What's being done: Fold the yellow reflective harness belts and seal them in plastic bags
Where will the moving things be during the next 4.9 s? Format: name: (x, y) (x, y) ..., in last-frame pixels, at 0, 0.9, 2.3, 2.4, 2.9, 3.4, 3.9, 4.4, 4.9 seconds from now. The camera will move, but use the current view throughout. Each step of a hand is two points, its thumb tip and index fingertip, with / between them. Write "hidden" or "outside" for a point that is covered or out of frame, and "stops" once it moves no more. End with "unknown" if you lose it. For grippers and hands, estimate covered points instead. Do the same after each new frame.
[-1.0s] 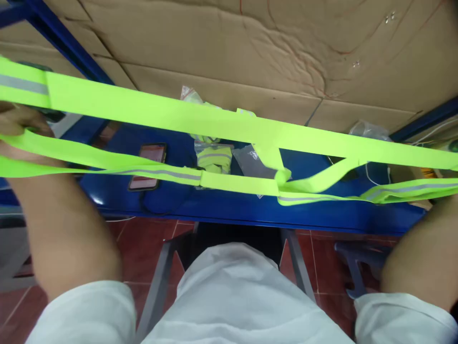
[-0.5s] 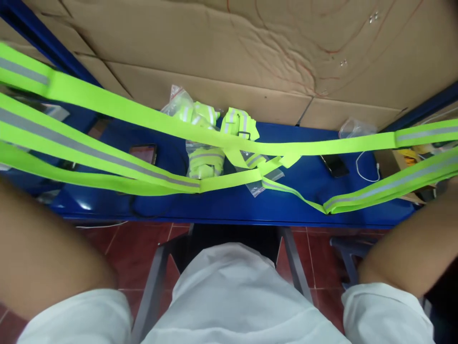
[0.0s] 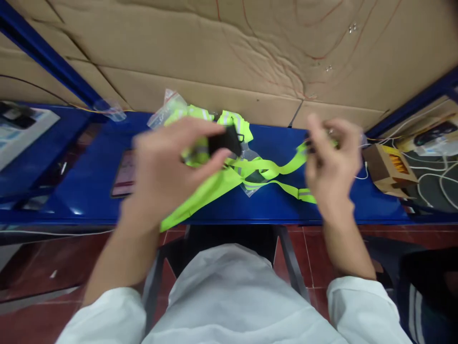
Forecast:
yellow reflective harness belt: (240, 172) (242, 176) (236, 192) (233, 189) (238, 189) (236, 194) (230, 202) (238, 205) (238, 203)
left hand: (230, 156)/(225, 135) (252, 177)/(259, 164) (237, 176)/(231, 179) (234, 171)/(229, 171) (251, 193)/(246, 179) (252, 205)/(247, 186) (254, 211)/(250, 190) (264, 234)/(260, 228) (256, 230)/(259, 227)
right hand: (324, 148)/(315, 115) (259, 179)/(251, 147) (244, 190)/(242, 163) (241, 190)/(238, 180) (250, 181)/(242, 183) (248, 200)/(256, 207) (240, 200)/(229, 177) (245, 177)/(262, 193) (237, 227)/(237, 178)

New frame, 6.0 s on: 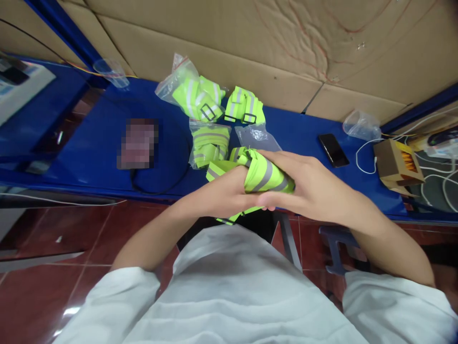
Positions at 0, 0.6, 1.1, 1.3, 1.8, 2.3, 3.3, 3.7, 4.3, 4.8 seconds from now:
yellow reflective harness belt: (258, 176) (279, 176) (273, 168) (275, 164) (277, 183) (265, 176) (277, 181) (276, 185) (261, 190) (271, 192)
left hand: (281, 202)/(273, 210) (283, 212)/(280, 214) (287, 217)/(291, 195) (280, 217)/(284, 203) (281, 209)/(285, 201) (271, 198)/(278, 181) (297, 222)/(297, 207) (276, 227)/(277, 223) (276, 232)/(274, 218) (273, 215)/(260, 212)
right hand: (256, 188)/(249, 164) (280, 143)/(271, 155) (257, 185)/(256, 145) (265, 172)/(266, 144) (279, 140)/(265, 149) (254, 184)/(251, 143) (268, 162)/(270, 126) (282, 158)/(268, 162) (251, 200)/(255, 163) (272, 187)/(266, 175)

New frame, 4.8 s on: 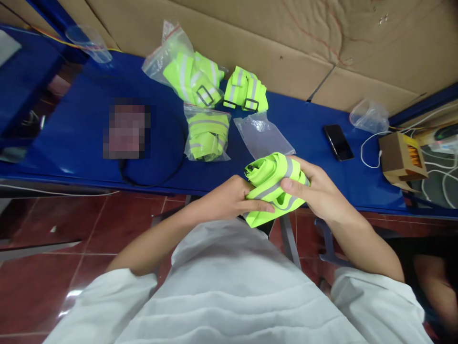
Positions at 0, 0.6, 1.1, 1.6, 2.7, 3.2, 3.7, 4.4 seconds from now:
yellow reflective harness belt: (275, 186) (282, 175) (273, 181) (319, 173) (281, 155) (281, 151) (296, 148) (287, 152)
clear zip plastic bag: (263, 136) (263, 136) (263, 136) (263, 136) (254, 127) (295, 99) (334, 93) (275, 116)
left hand: (277, 212)/(262, 208) (272, 183)/(243, 171) (268, 204)/(258, 169) (276, 172)/(275, 160) (265, 153)/(267, 156) (262, 151)/(269, 143) (269, 148)/(269, 153) (262, 154)/(264, 159)
right hand: (277, 182)/(270, 168) (294, 186)/(287, 164) (270, 205)/(273, 174) (305, 186)/(321, 166) (279, 164)/(278, 143) (275, 156)/(285, 149) (289, 149)/(301, 149) (295, 142)/(289, 146)

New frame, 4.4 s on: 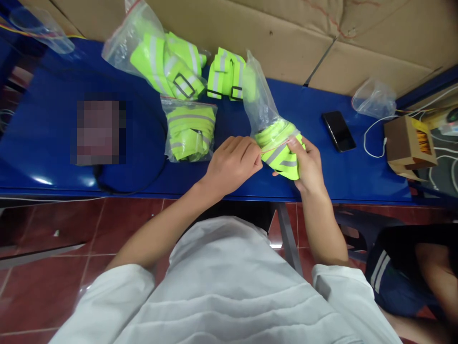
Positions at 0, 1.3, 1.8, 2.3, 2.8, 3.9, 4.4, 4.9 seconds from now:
yellow reflective harness belt: (281, 148) (267, 145) (256, 144) (242, 164) (233, 152) (229, 140) (251, 170) (237, 183)
clear zip plastic bag: (263, 107) (239, 114) (233, 118) (227, 115) (212, 97) (226, 141) (244, 170) (229, 189)
left hand: (252, 152)/(255, 157) (255, 166)/(264, 165) (251, 170)/(262, 161) (238, 167)/(231, 137) (237, 155)/(226, 134) (245, 160)/(238, 148) (235, 171)/(253, 169) (232, 192)/(223, 170)
right hand: (288, 136)/(283, 141) (285, 138)/(272, 144) (256, 150)/(267, 132) (248, 172)/(268, 146) (240, 177)/(248, 163) (250, 192)/(253, 162) (270, 191)/(270, 184) (247, 208)/(257, 193)

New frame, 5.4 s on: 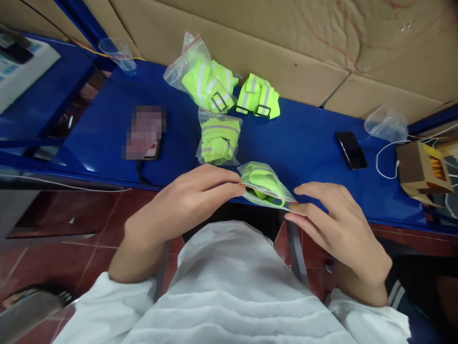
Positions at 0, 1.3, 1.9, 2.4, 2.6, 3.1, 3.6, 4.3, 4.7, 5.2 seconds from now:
yellow reflective harness belt: (263, 184) (236, 188) (246, 175) (250, 177) (250, 175) (250, 175) (253, 178) (253, 179) (252, 179) (252, 184)
clear zip plastic bag: (265, 186) (241, 182) (246, 169) (249, 171) (250, 169) (249, 169) (252, 172) (253, 172) (254, 174) (253, 179)
left hand: (230, 195)/(246, 195) (236, 163)/(230, 141) (242, 142)/(216, 140) (255, 169)/(253, 160) (248, 157)/(253, 154) (247, 156)/(250, 156) (253, 158)/(258, 162) (255, 155)/(261, 156) (240, 156)/(260, 161) (241, 166)/(256, 166)
right hand: (290, 214)/(295, 211) (282, 192)/(283, 156) (260, 190)/(264, 183) (275, 181)/(276, 161) (284, 169)/(285, 168) (283, 171)/(286, 170) (280, 169)/(279, 173) (267, 168)/(268, 166) (263, 172)/(266, 167) (262, 180)/(264, 178)

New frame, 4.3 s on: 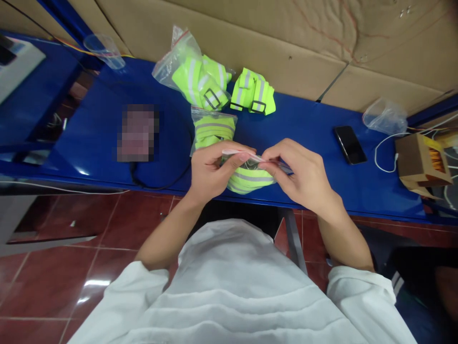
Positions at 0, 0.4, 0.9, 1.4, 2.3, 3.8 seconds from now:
yellow reflective harness belt: (248, 178) (247, 178) (247, 183) (269, 179) (281, 149) (281, 149)
clear zip plastic bag: (248, 171) (249, 172) (248, 178) (269, 172) (277, 146) (277, 146)
yellow reflective harness belt: (253, 92) (253, 92) (253, 92) (253, 92) (243, 92) (255, 164)
left hand: (249, 153)/(255, 154) (233, 155)/(254, 159) (235, 165)/(249, 165) (195, 145)/(221, 138) (234, 186)/(243, 183) (253, 175)/(240, 149)
right hand: (262, 166)/(263, 165) (257, 170)/(261, 165) (256, 179)/(258, 177) (297, 154)/(299, 157) (242, 114)/(244, 78) (260, 184)/(277, 153)

